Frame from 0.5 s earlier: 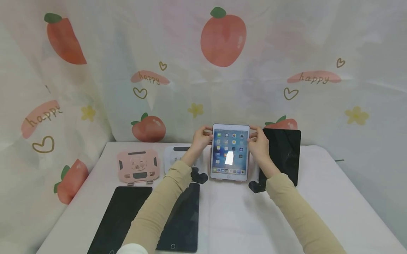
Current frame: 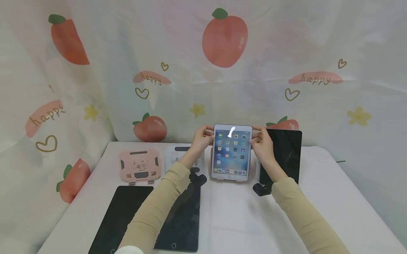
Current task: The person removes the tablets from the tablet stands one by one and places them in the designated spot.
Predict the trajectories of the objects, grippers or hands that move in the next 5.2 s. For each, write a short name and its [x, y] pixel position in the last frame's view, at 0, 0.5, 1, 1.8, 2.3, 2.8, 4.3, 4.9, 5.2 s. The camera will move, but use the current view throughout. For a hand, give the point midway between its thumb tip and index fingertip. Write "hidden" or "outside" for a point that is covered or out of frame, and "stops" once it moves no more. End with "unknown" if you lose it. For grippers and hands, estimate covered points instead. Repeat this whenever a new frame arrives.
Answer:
white tablet with lit screen: [231, 152] [232, 152] [233, 156] [234, 173] [236, 186] [237, 198] [232, 211] [232, 214] [232, 215]
left hand: [222, 133] [222, 133] [222, 136] [221, 151] [222, 163] [223, 171] [219, 184] [217, 187] [217, 188]
right hand: [259, 133] [260, 133] [261, 136] [263, 150] [264, 161] [265, 171] [256, 183] [255, 186] [254, 187]

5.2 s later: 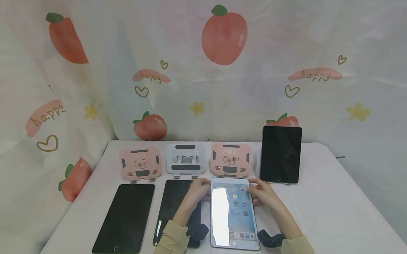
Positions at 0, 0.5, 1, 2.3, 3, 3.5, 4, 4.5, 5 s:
left hand: [218, 185] [218, 185] [219, 185] [226, 185] [237, 182] [248, 175] [251, 164] [250, 156] [253, 151]
right hand: [255, 184] [254, 184] [255, 185] [258, 183] [270, 176] [277, 169] [288, 161] [298, 156] [307, 148]

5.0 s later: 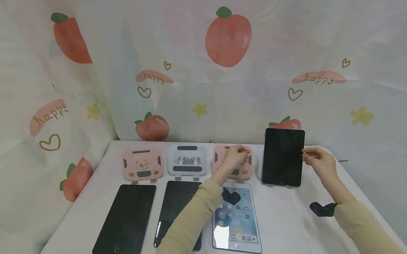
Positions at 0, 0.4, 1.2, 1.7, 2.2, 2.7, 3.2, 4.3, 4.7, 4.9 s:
black tablet: [283, 157] [283, 157] [283, 157] [283, 157] [283, 157] [284, 157] [286, 157] [291, 159] [292, 165] [291, 169]
left hand: [255, 153] [260, 149] [268, 138] [272, 138] [272, 140] [272, 140] [274, 141] [280, 144] [279, 149] [279, 153]
right hand: [310, 151] [312, 145] [307, 140] [307, 140] [306, 141] [308, 141] [313, 143] [321, 145] [322, 151] [322, 155]

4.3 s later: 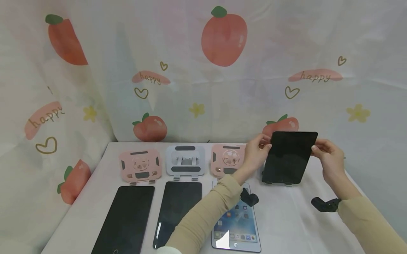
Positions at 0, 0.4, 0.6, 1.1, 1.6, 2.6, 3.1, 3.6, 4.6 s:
black tablet: [289, 157] [290, 164] [289, 167] [290, 175] [290, 182] [292, 201] [294, 206] [294, 210] [293, 213]
left hand: [278, 142] [276, 148] [276, 151] [275, 160] [274, 164] [274, 180] [274, 185] [273, 186] [273, 190]
right hand: [318, 143] [319, 149] [320, 152] [319, 159] [319, 164] [315, 177] [314, 181] unknown

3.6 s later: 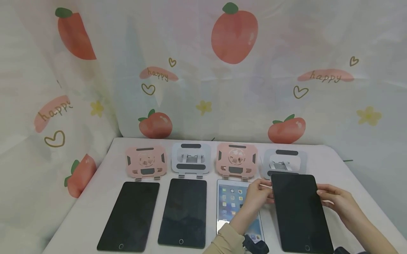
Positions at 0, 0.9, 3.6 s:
black tablet: [300, 212] [299, 215] [297, 220]

